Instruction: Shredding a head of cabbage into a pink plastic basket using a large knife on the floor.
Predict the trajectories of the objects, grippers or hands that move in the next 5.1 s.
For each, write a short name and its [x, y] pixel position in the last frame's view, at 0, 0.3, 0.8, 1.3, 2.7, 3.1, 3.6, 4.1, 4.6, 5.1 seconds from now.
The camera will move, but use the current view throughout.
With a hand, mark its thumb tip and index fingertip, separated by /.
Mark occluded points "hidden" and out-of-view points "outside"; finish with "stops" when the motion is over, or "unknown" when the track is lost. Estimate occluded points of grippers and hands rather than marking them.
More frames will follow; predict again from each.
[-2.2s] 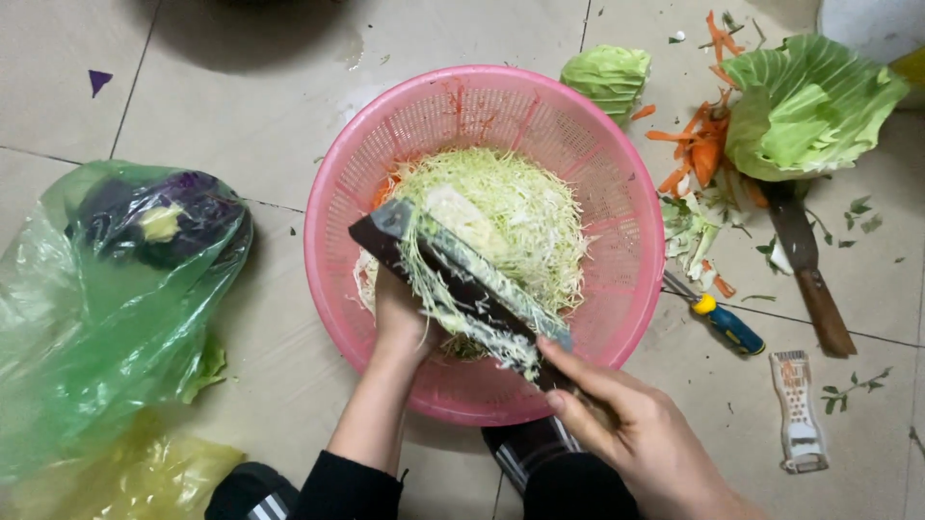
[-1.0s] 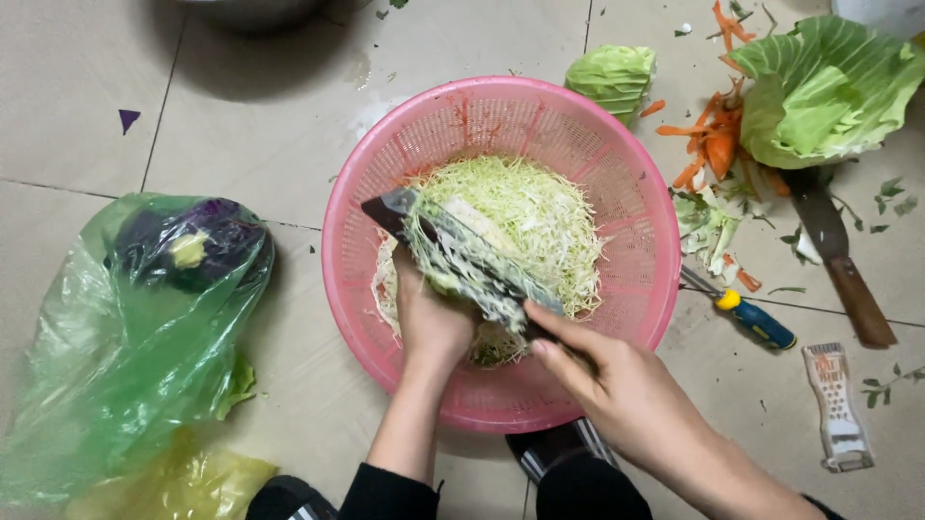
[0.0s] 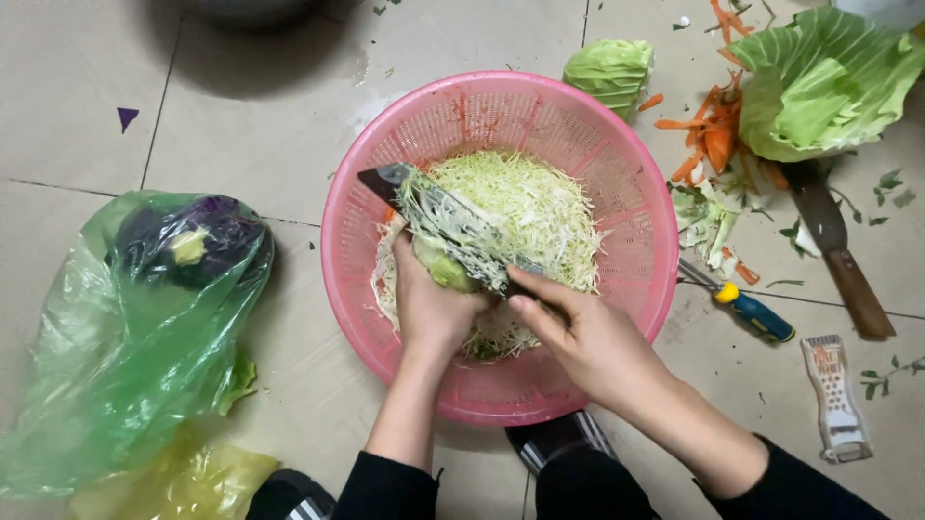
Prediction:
partly cut green cabbage head: [454, 256] [456, 256] [453, 250] [455, 237] [378, 232] [338, 225] [449, 236] [463, 237] [454, 239] [457, 249]
large dark shredding knife: [474, 251] [488, 252] [505, 260] [487, 283] [597, 251] [498, 334] [595, 245] [490, 270] [470, 256] [499, 250]
left hand: [485, 309]/[408, 231] [498, 305]/[416, 225] [499, 295]/[417, 221] [447, 310]/[401, 253] [385, 266]/[345, 200] [278, 275]/[317, 204] [472, 297]/[389, 207] [466, 303]/[405, 224] [465, 295]/[423, 243] [499, 297]/[421, 214]
right hand: [524, 312]/[510, 275] [535, 309]/[522, 276] [548, 318]/[532, 289] [536, 352]/[529, 317] [619, 276]/[607, 280] [537, 392]/[515, 373] [608, 348]/[615, 286] [538, 353]/[529, 305] [525, 326]/[514, 293] [544, 311]/[531, 283]

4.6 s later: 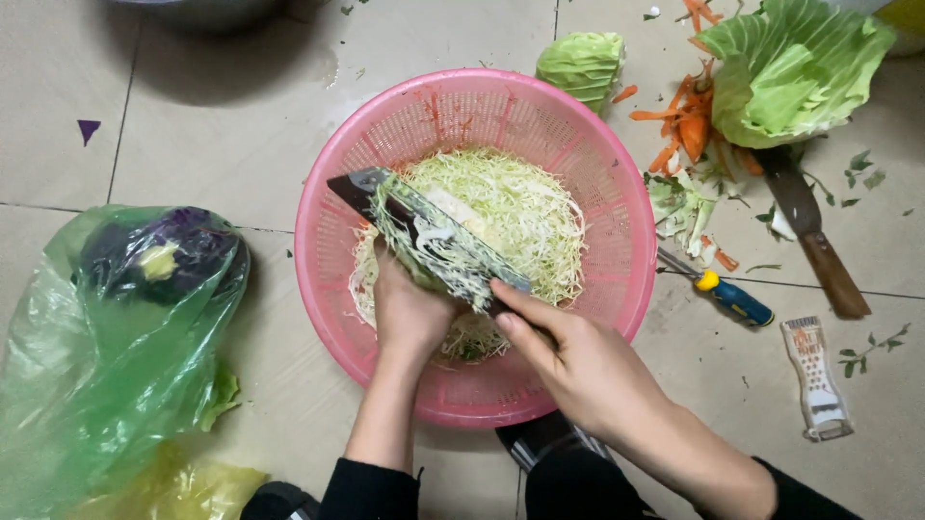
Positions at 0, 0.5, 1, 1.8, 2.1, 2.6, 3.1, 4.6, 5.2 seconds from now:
large dark shredding knife: [454, 260] [483, 253] [481, 243] [462, 262] [469, 249] [488, 251] [474, 291] [475, 245] [492, 240]
left hand: [452, 299]/[407, 248] [485, 300]/[404, 219] [479, 296]/[399, 213] [448, 282]/[400, 243] [477, 298]/[393, 220] [478, 294]/[400, 211] [466, 290]/[411, 235] [478, 296]/[396, 218] [491, 293]/[408, 211]
right hand: [510, 330]/[500, 296] [529, 314]/[516, 285] [519, 302]/[507, 275] [511, 329]/[505, 298] [513, 306]/[500, 281] [529, 309]/[518, 282] [540, 366]/[528, 328] [521, 303]/[508, 276] [531, 294]/[519, 267]

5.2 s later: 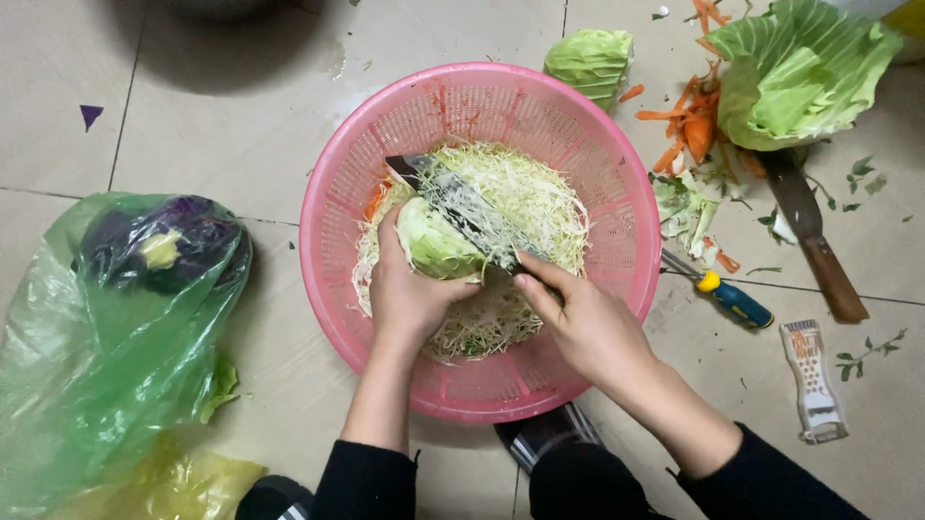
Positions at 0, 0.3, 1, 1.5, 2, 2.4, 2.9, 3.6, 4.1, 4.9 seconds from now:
partly cut green cabbage head: [442, 240] [434, 239] [367, 219] [465, 241] [464, 236] [468, 236] [466, 237] [481, 243] [475, 239] [489, 231]
large dark shredding knife: [488, 234] [489, 245] [535, 259] [494, 263] [475, 241] [493, 219] [475, 249] [515, 248] [487, 262] [504, 282]
left hand: [487, 287]/[405, 204] [482, 285]/[402, 204] [421, 272]/[310, 197] [508, 296]/[424, 205] [488, 276]/[425, 216] [512, 286]/[425, 204] [442, 283]/[432, 243] [507, 307]/[435, 196] [472, 259]/[451, 242] [439, 260]/[451, 244]
right hand: [527, 287]/[515, 262] [531, 299]/[517, 274] [567, 284]/[553, 307] [563, 348]/[545, 314] [527, 305]/[518, 273] [534, 274]/[519, 246] [527, 317]/[519, 283] [554, 314]/[547, 282] [539, 332]/[531, 293] [558, 359]/[547, 311]

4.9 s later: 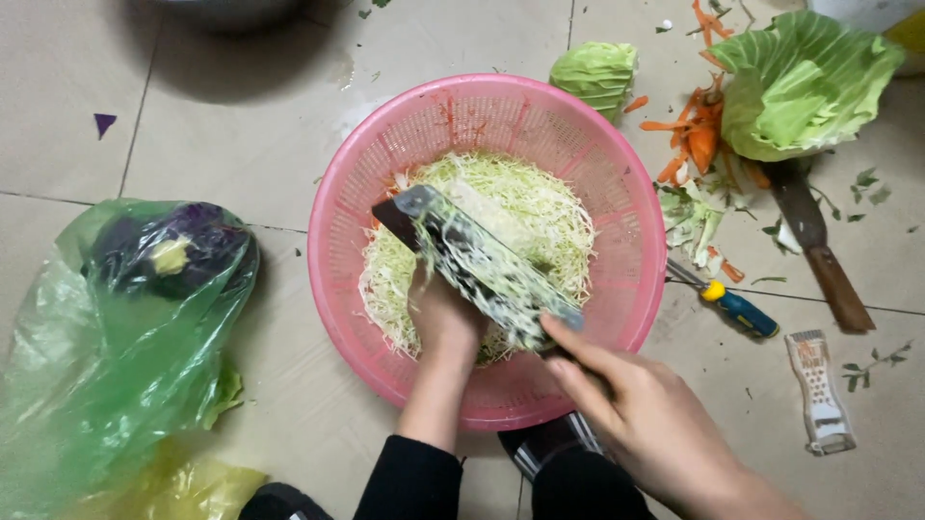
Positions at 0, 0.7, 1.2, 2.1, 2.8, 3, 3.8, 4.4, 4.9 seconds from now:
large dark shredding knife: [503, 292] [486, 244] [493, 271] [506, 277] [493, 271] [488, 231] [493, 262] [515, 271] [502, 276]
left hand: [437, 267]/[450, 251] [494, 278]/[458, 246] [470, 278]/[437, 245] [490, 278]/[449, 249] [470, 281]/[458, 269] [504, 290]/[446, 231] [483, 280]/[456, 255] [486, 277]/[445, 228] [462, 290]/[444, 246]
right hand: [557, 370]/[546, 321] [535, 310]/[527, 277] [548, 346]/[536, 301] [562, 350]/[543, 311] [541, 337]/[538, 301] [529, 294]/[528, 265] [538, 335]/[531, 300] [560, 344]/[542, 306] [546, 341]/[542, 303]

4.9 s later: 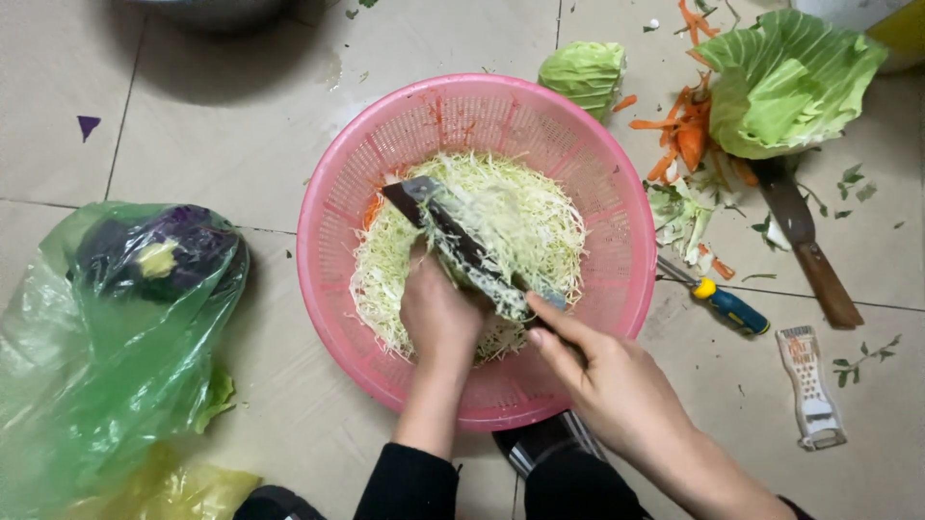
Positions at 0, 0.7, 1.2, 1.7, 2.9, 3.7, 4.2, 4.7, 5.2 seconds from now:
partly cut green cabbage head: [480, 246] [471, 241] [464, 252] [464, 252] [467, 245] [470, 240] [469, 252] [469, 237] [385, 231]
large dark shredding knife: [494, 274] [510, 230] [475, 245] [497, 261] [488, 234] [491, 293] [493, 244] [510, 225] [575, 246]
left hand: [455, 291]/[436, 248] [494, 297]/[429, 227] [483, 296]/[439, 250] [492, 302]/[434, 241] [497, 303]/[436, 239] [419, 270]/[427, 255] [492, 298]/[437, 243] [488, 307]/[430, 240] [419, 290]/[362, 240]
right hand: [539, 338]/[534, 301] [549, 294]/[544, 267] [523, 309]/[508, 278] [531, 314]/[517, 285] [528, 297]/[516, 270] [554, 373]/[536, 333] [527, 305]/[515, 277] [546, 277]/[536, 255] [606, 280]/[599, 318]

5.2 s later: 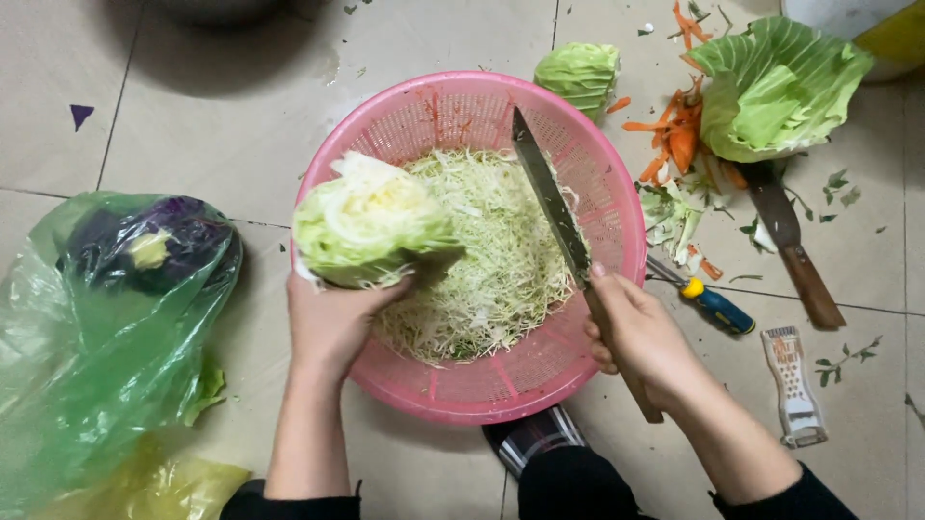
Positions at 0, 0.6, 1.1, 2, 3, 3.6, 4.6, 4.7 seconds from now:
partly cut green cabbage head: [376, 222] [417, 227] [460, 236] [467, 237] [479, 239] stops
large dark shredding knife: [567, 238] [536, 281] [487, 281] [484, 266] [510, 297] [486, 249] [579, 254] [546, 259]
left hand: [409, 282]/[353, 231] [446, 288]/[374, 224] [396, 240]/[415, 233] [465, 280]/[422, 242] [416, 273]/[454, 256] [463, 295]/[449, 244] [493, 300]/[431, 212] [495, 292]/[434, 212]
right hand: [597, 273]/[589, 310] [575, 319]/[566, 354] [546, 364]/[532, 320] [536, 337]/[527, 299] [562, 370]/[547, 325] [533, 320]/[519, 285] [618, 337]/[598, 313] [596, 341]/[579, 309]

